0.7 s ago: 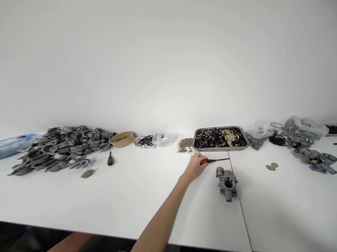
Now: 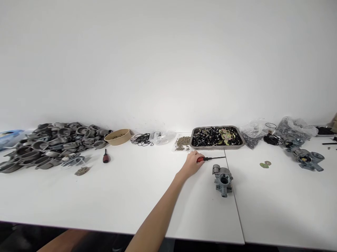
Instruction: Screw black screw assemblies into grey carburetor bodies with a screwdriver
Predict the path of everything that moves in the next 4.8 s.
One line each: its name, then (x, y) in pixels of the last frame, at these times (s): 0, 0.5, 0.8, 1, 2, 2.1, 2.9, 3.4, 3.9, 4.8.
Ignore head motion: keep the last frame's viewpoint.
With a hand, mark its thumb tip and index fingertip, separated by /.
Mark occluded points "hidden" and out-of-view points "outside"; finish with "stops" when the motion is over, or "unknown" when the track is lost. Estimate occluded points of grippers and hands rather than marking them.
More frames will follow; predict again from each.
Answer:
black screw assembly with brass shaft: hidden hidden hidden hidden hidden (213, 134) (191, 144) (199, 156) (201, 178) (201, 175)
left hand: (204, 160)/(205, 159) (203, 160)/(205, 158) (205, 158)/(205, 156) (201, 154)/(203, 155) (197, 153)/(201, 153) (197, 153)/(201, 153) (193, 144)/(191, 141) (199, 157)/(200, 153) (195, 158)/(191, 157) (200, 176)/(201, 171)

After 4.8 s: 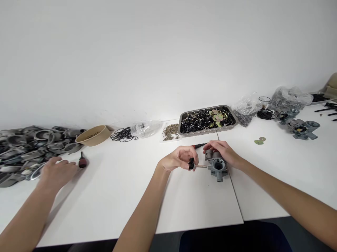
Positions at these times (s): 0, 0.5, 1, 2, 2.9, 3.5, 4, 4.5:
black screw assembly with brass shaft: (193, 165) (194, 164) (200, 162) (205, 169) (207, 170) (206, 170) stops
left hand: (191, 167)/(192, 160) (190, 170)/(194, 161) (191, 170)/(196, 159) (205, 171)/(202, 167) (206, 169)/(204, 171) (206, 172)/(206, 169) (205, 173)/(207, 167) (204, 174)/(204, 165)

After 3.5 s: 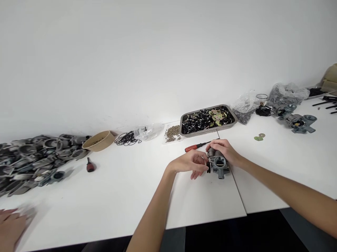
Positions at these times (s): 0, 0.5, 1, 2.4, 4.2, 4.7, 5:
red-handled screwdriver: (198, 146) (198, 146) (198, 146) (198, 146) (143, 129) (153, 139) (156, 139)
left hand: (208, 169)/(208, 166) (208, 170)/(209, 165) (206, 170)/(206, 162) (211, 167)/(204, 160) (138, 122)/(139, 128) (147, 134)/(147, 138) (150, 134)/(150, 138)
right hand: (211, 145)/(208, 152) (210, 145)/(207, 151) (210, 145)/(208, 151) (210, 145)/(207, 151) (255, 140)/(250, 135) (262, 139)/(256, 136) (257, 139)/(256, 136)

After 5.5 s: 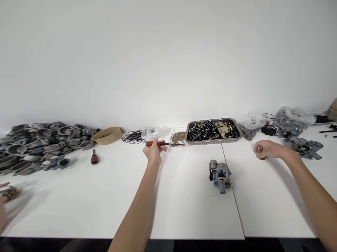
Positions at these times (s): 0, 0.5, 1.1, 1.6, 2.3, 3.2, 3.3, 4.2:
small brass disc: (255, 150) (251, 150) (222, 175) stops
right hand: (261, 158)/(258, 155) (249, 149)/(251, 150) (220, 170)/(215, 163) (219, 175)/(215, 169) (220, 175)/(211, 160) (222, 172)/(217, 168) (222, 173)/(216, 168) (218, 164)/(216, 165)

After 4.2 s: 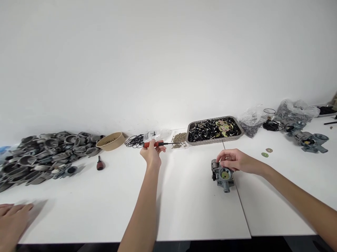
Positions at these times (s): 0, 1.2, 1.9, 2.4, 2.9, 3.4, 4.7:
red-handled screwdriver: (160, 144) (159, 142) (166, 142) (168, 143) (163, 140) (173, 140) (194, 146)
left hand: (156, 140)/(154, 142) (155, 136)/(154, 141) (163, 136)/(161, 140) (167, 136)/(165, 140) (161, 134)/(158, 138) (169, 133)/(168, 140) (191, 137)/(189, 143)
right hand: (220, 163)/(218, 164) (219, 162)/(218, 163) (220, 153)/(220, 156) (220, 153)/(220, 157) (220, 153)/(220, 156) (221, 150)/(221, 151) (219, 154)/(223, 155)

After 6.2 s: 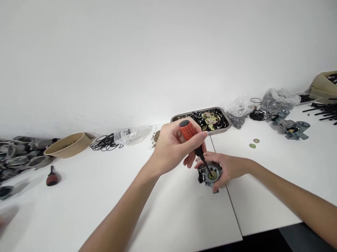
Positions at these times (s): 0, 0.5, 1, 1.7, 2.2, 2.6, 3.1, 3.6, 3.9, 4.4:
red-handled screwdriver: (196, 146) (202, 148) (211, 150) (211, 148) (213, 149) (210, 151) (208, 144) (211, 147) (209, 150) (212, 154)
left hand: (207, 133)/(200, 140) (216, 141)/(209, 145) (216, 146)/(224, 138) (220, 137)/(220, 123) (231, 141)/(226, 128) (217, 138)/(226, 128) (218, 128)/(223, 116) (219, 133)/(221, 119) (214, 138)/(225, 128) (216, 143)/(228, 133)
right hand: (214, 195)/(195, 169) (214, 194)/(196, 169) (214, 195)/(196, 170) (215, 195)/(195, 158) (214, 194)/(197, 160) (214, 193)/(196, 160) (214, 193)/(195, 157) (215, 193)/(196, 158) (214, 193)/(197, 159) (214, 193)/(198, 162)

